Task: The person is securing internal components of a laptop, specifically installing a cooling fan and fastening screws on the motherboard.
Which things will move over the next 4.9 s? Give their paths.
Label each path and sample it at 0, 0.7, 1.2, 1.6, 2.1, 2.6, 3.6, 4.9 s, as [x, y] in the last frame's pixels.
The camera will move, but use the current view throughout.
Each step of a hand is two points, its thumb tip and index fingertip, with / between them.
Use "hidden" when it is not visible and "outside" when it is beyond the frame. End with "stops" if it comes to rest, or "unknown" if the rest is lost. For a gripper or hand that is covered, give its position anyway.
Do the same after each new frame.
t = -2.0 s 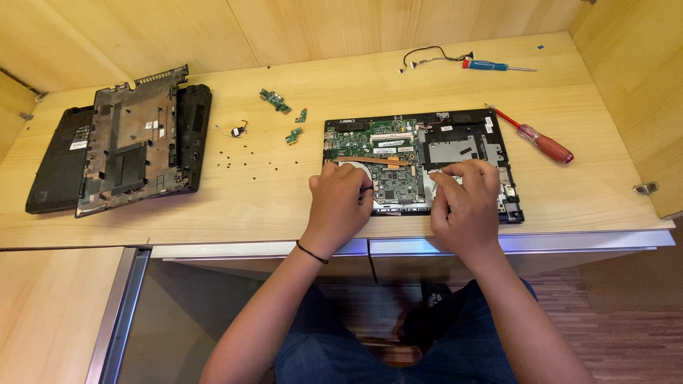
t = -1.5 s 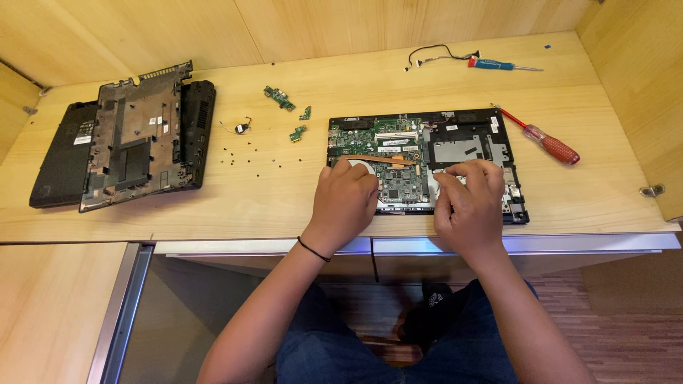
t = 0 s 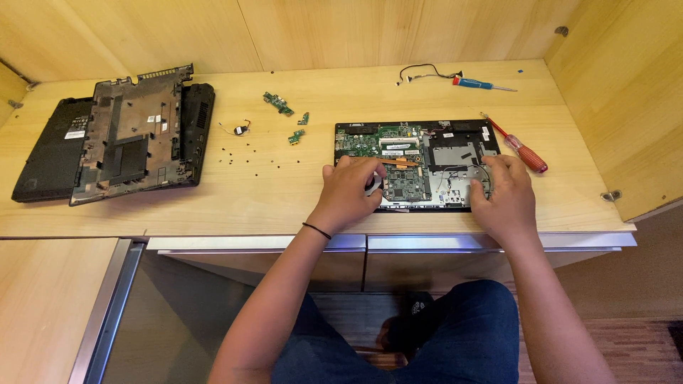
left hand: [378, 197]/[381, 181] [380, 194]/[380, 183] [380, 193]/[382, 187] [380, 197]/[380, 189] [372, 203]/[385, 192] [362, 205]/[364, 198] [371, 206]/[371, 203] [368, 203]/[368, 197]
right hand: [475, 182]/[484, 158] [478, 184]/[485, 163] [475, 185]/[483, 162] [476, 185]/[484, 163] [475, 184]/[483, 163] [472, 185]/[481, 167] [473, 185]/[479, 167] [392, 186]/[382, 191]

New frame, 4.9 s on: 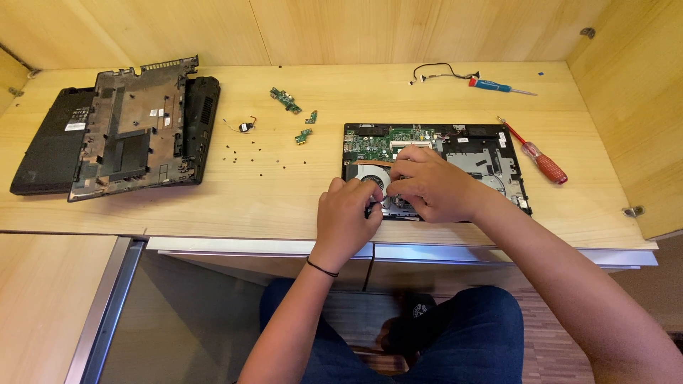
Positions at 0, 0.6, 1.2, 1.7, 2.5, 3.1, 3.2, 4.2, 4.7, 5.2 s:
small blue screwdriver: [498, 87] [498, 87] [498, 87] [493, 89] [398, 152] [376, 159] [371, 159] [382, 144] [381, 147] [388, 140]
right hand: [403, 193]/[393, 198] [432, 165]/[410, 173] [551, 115]/[539, 111] [512, 104]/[498, 87] [401, 164]/[402, 122] [385, 168]/[369, 133] [378, 167]/[356, 136] [384, 155]/[377, 107] [382, 158]/[371, 112] [387, 153]/[381, 107]

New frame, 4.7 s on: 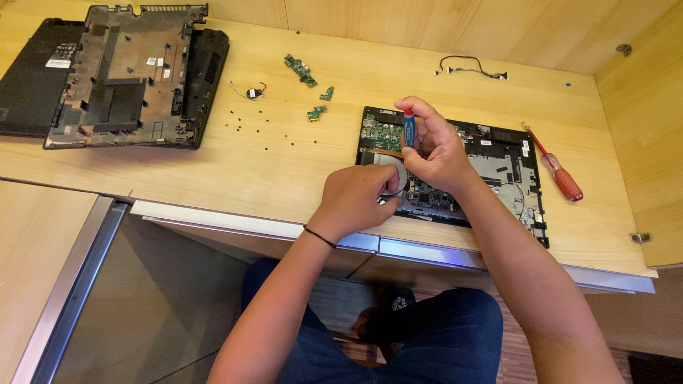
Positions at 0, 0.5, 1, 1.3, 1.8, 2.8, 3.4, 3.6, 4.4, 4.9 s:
small blue screwdriver: [409, 139] [417, 132] [410, 146] [424, 137] [413, 144] [421, 137] [414, 140] [409, 143] [414, 136] [478, 104]
left hand: [393, 203]/[391, 193] [394, 202]/[392, 193] [392, 199]/[391, 194] [390, 199]/[391, 194] [394, 202]/[392, 192] [395, 203]/[392, 190] [394, 202]/[392, 189] [394, 202]/[391, 189] [392, 199]/[393, 190] [394, 201]/[409, 197]
right hand: [403, 150]/[401, 99] [410, 146]/[412, 95] [404, 161]/[402, 113] [419, 150]/[418, 101] [405, 158]/[407, 111] [412, 151]/[415, 102] [405, 152]/[409, 104] [403, 157]/[402, 111] [406, 154]/[404, 104] [461, 117]/[487, 63]

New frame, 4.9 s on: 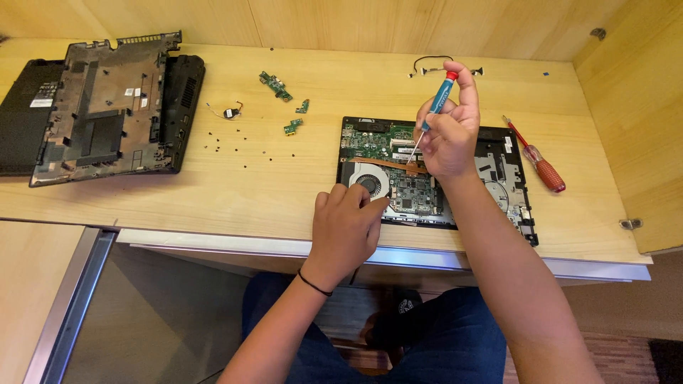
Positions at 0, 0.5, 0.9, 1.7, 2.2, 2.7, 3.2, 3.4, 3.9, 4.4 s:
small blue screwdriver: [434, 109] [426, 113] [425, 113] [573, 103] [573, 119] stops
large red screwdriver: [537, 159] [537, 159] [537, 159] [537, 159] [535, 157] [574, 123] [477, 133] [471, 133] [467, 133] [459, 133]
left hand: [370, 210]/[385, 205] [390, 222]/[392, 200] [387, 226]/[391, 201] [368, 224]/[362, 202] [366, 232]/[361, 234] [372, 216]/[374, 188] [393, 202]/[402, 175] [408, 193]/[412, 175] stops
right hand: [428, 120]/[447, 65] [411, 127]/[426, 75] [413, 126]/[428, 77] [570, 118]/[563, 93] [530, 169]/[540, 169] [581, 137]/[610, 123] [488, 129]/[503, 103] [482, 127]/[493, 100] [475, 129]/[485, 102] [463, 128]/[470, 99]

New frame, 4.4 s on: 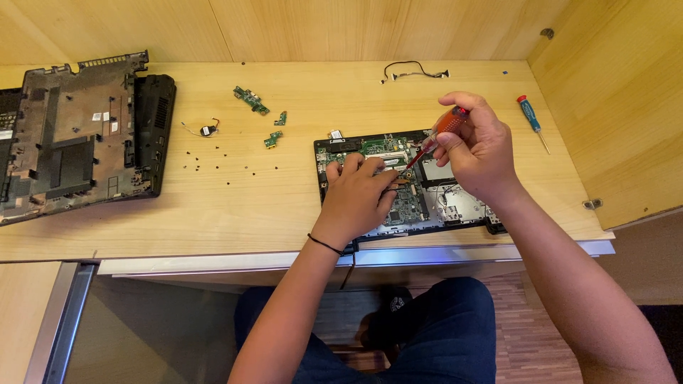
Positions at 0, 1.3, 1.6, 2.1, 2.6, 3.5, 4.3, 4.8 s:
large red screwdriver: [437, 137] [427, 132] [426, 130] [422, 132] [423, 131] [418, 136] [405, 139] [404, 139]
left hand: [391, 194]/[395, 178] [430, 145]/[423, 140] [415, 134]/[426, 131] [428, 144]/[419, 113] [428, 146]/[423, 123] [422, 145]/[425, 133] [372, 151]/[381, 140] [375, 149]/[382, 140]
right hand: [440, 132]/[443, 104] [410, 114]/[447, 111] [416, 120]/[423, 111] [426, 111]/[420, 108] [417, 119]/[447, 114] [410, 138]/[411, 134] [402, 134]/[408, 130] [402, 134]/[406, 132]

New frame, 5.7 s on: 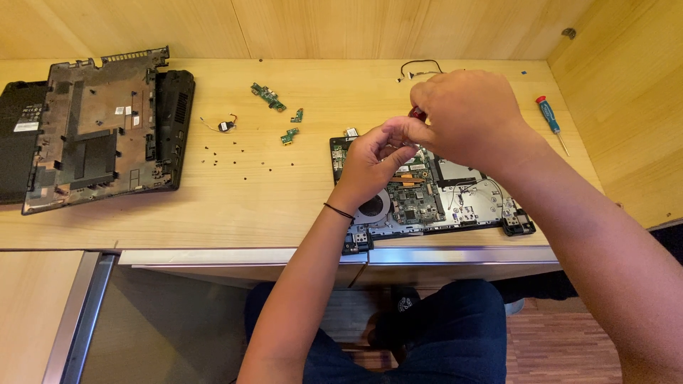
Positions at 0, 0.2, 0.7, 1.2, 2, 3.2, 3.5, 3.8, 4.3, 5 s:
large red screwdriver: [411, 128] [405, 138] [410, 133] [411, 129] [401, 145] [400, 146] [396, 147] [427, 159] [425, 161] [414, 164]
left hand: [411, 151]/[412, 136] [407, 148]/[414, 133] [410, 153]/[413, 142] [411, 153]/[414, 138] [414, 155]/[418, 139] [409, 154]/[410, 153] [403, 157]/[406, 152] [404, 157]/[413, 142] [407, 161]/[416, 147] [414, 173]/[416, 159]
right hand: [404, 120]/[424, 114] [440, 130]/[402, 135] [390, 126]/[432, 122] [405, 122]/[419, 117] [402, 130]/[406, 126] [431, 149]/[418, 153] [415, 159]/[403, 149] [442, 153]/[430, 155] [438, 155]/[424, 156] [408, 154]/[426, 152]

